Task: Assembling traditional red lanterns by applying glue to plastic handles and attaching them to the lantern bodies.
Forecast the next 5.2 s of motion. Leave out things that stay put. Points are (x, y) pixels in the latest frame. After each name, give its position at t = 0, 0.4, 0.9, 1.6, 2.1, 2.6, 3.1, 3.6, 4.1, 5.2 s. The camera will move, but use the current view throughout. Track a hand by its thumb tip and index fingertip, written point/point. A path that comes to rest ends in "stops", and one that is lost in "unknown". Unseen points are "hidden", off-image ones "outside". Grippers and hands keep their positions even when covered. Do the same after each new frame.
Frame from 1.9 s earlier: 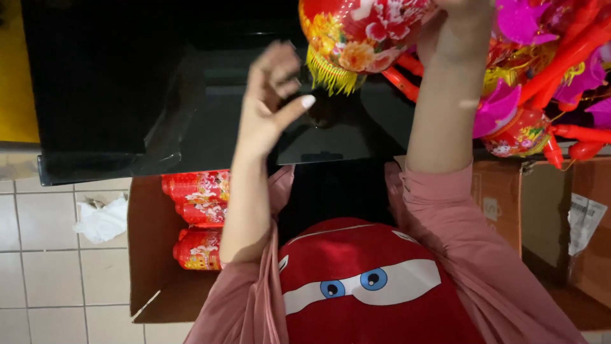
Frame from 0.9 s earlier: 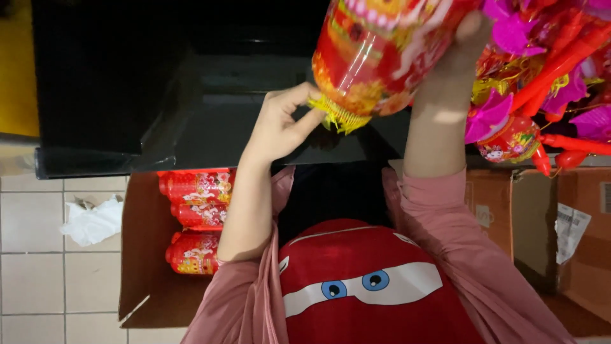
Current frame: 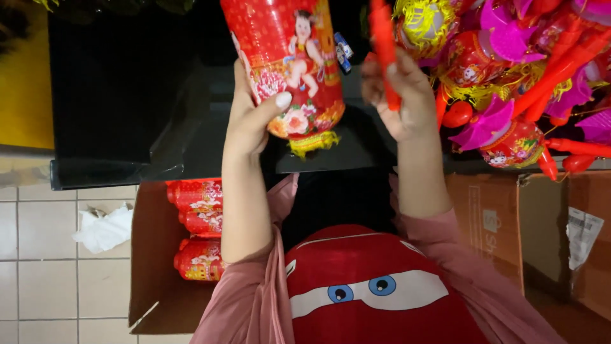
red cylindrical lantern with yellow tassel: (286, 57) (300, 69) (307, 66) (319, 105) (331, 84) (308, 90) (315, 76) (307, 82) (312, 79) (329, 75)
red plastic lantern handle: (386, 53) (379, 65) (368, 68) (373, 94) (391, 55) (378, 75) (379, 78) (389, 78) (366, 85) (403, 84)
left hand: (289, 98)/(267, 56) (299, 108)/(283, 66) (312, 130)/(277, 57) (307, 117)/(295, 99) (288, 101)/(297, 66) (303, 112)/(297, 83) (286, 95)/(284, 66) (297, 132)/(296, 73) (305, 128)/(286, 60) (337, 109)/(271, 44)
right hand: (387, 70)/(375, 47) (382, 69)/(369, 43) (355, 94)/(356, 61) (363, 118)/(368, 95) (392, 72)/(381, 53) (384, 72)/(366, 53) (384, 80)/(368, 59) (398, 75)/(375, 60) (375, 80)/(370, 48) (377, 102)/(390, 63)

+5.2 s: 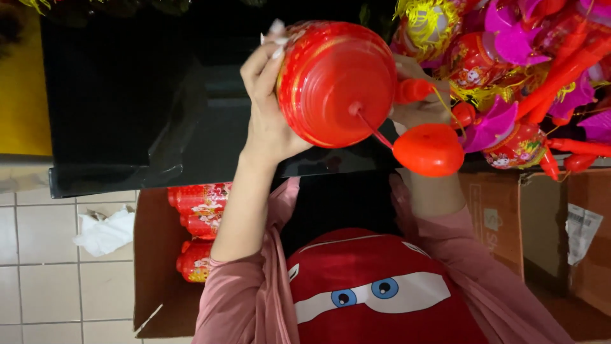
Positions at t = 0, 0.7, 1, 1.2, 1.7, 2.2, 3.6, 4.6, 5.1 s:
red cylindrical lantern with yellow tassel: (336, 84) (302, 86) (308, 78) (326, 66) (333, 73) (337, 64) (272, 83) (247, 69) (247, 69)
red plastic lantern handle: (411, 91) (399, 98) (397, 94) (402, 86) (400, 90) (399, 99) (357, 87) (351, 74) (345, 84)
left hand: (345, 118)/(279, 57) (256, 82)/(299, 62) (258, 72)/(301, 56) (275, 66)/(292, 42) (325, 126)/(300, 52) (341, 138)/(299, 42) (271, 84)/(249, 78) (332, 50)/(339, 33) (326, 64)/(333, 53)
right hand: (384, 108)/(398, 70) (417, 74)/(386, 60) (413, 70)/(380, 55) (415, 74)/(397, 45) (408, 91)/(397, 60) (404, 108)/(389, 70) (354, 87)/(349, 76) (371, 98)/(356, 96) (360, 109)/(360, 120)

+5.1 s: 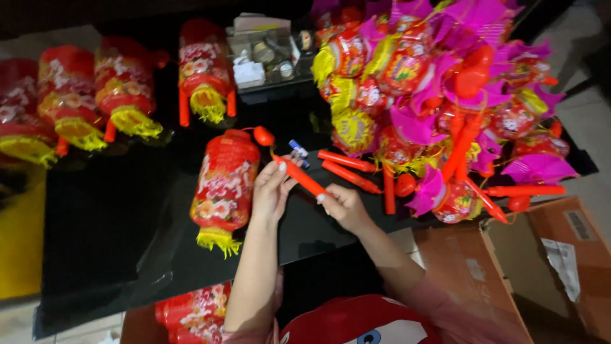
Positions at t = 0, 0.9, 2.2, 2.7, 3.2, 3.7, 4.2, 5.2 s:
red plastic lantern handle: (303, 179) (301, 176) (303, 178) (298, 175) (289, 173) (271, 171) (280, 170) (293, 185)
blue and white battery: (297, 159) (297, 159) (297, 159) (297, 159) (297, 159) (296, 157) (303, 143) (313, 168)
left hand: (284, 166)/(289, 157) (274, 165)/(278, 155) (276, 165)/(279, 156) (275, 165)/(277, 157) (284, 165)/(276, 166) (267, 160)/(259, 166) (277, 165)/(263, 168) (292, 189)/(273, 182)
right hand: (320, 196)/(322, 205) (324, 191)/(325, 190) (319, 193)/(318, 176) (318, 192)/(319, 176) (302, 192)/(300, 172) (295, 166)/(298, 155) (306, 148)/(304, 137) (317, 181)/(306, 148)

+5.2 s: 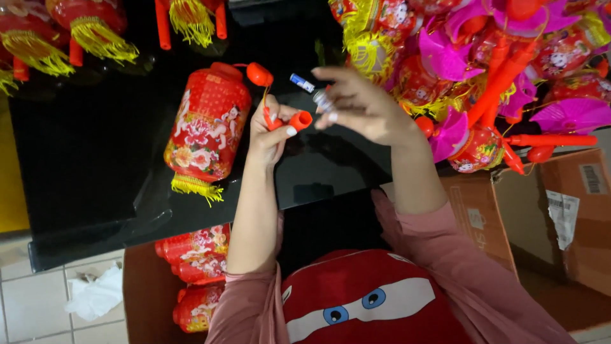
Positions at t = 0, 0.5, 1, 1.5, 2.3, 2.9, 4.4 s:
red plastic lantern handle: (298, 122) (296, 122) (290, 129) (295, 128) (298, 147) (303, 147) (307, 117)
blue and white battery: (324, 102) (306, 116) hidden hidden hidden hidden hidden
blue and white battery: (303, 83) (303, 83) (300, 79) (317, 94) (331, 122) (328, 142) hidden
left hand: (297, 128)/(276, 119) (297, 128)/(273, 119) (286, 134)/(269, 123) (291, 133)/(272, 122) (294, 151)/(276, 131) (297, 152)/(279, 132) (287, 97)/(287, 87)
right hand: (328, 118)/(318, 75) (304, 122)/(307, 112) (305, 92)/(298, 71) (317, 97)/(315, 73) (336, 126)/(344, 102) (324, 148)/(325, 136) (307, 126)/(307, 106)

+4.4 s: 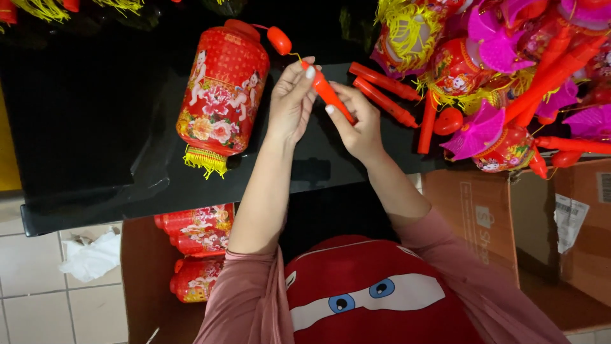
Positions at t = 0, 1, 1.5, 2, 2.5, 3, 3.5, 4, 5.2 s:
red plastic lantern handle: (330, 97) (336, 102) (332, 96) (329, 95) (331, 98) (332, 112) (336, 113) stops
left hand: (311, 72)/(312, 60) (322, 83)/(321, 63) (322, 80)/(319, 61) (318, 80)/(317, 63) (319, 80)/(315, 63) (325, 83)/(320, 69) (329, 87)/(326, 72) (332, 90)/(329, 74) (328, 84)/(327, 69)
right hand: (330, 107)/(332, 85) (342, 101)/(335, 94) (324, 114)/(334, 91) (324, 114)/(330, 93) (324, 110)/(330, 93) (335, 96)/(317, 111) (335, 101)/(323, 110) (340, 98)/(325, 120) (336, 99)/(324, 111)

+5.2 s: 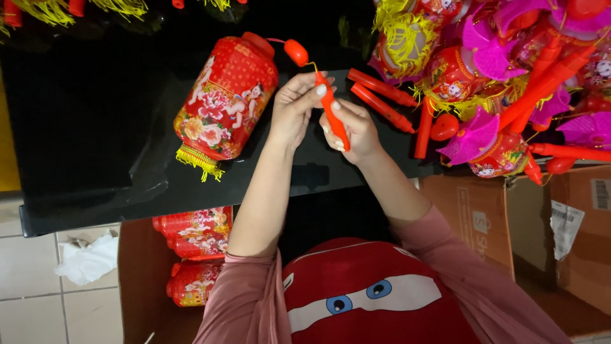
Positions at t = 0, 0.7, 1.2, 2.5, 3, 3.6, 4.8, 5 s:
red cylindrical lantern with yellow tassel: (226, 97) (226, 97) (226, 97) (280, 100) (308, 92) (305, 92) (317, 80) (310, 74)
red plastic lantern handle: (333, 114) (321, 103) (341, 106) (349, 100) (383, 103) (393, 103) (386, 92) (369, 122)
left hand: (325, 88)/(324, 74) (306, 79)/(314, 66) (326, 105)/(314, 78) (259, 144)/(269, 103) (269, 125)/(271, 89) (272, 129)/(284, 96) (303, 137)/(289, 79) (321, 158)/(265, 65)
right hand: (333, 102)/(321, 114) (339, 110)/(321, 128) (352, 118)/(334, 118) (347, 133)/(341, 114) (374, 128)/(357, 118) (393, 123)/(367, 123) (370, 124)/(365, 110) (343, 147)/(350, 119)

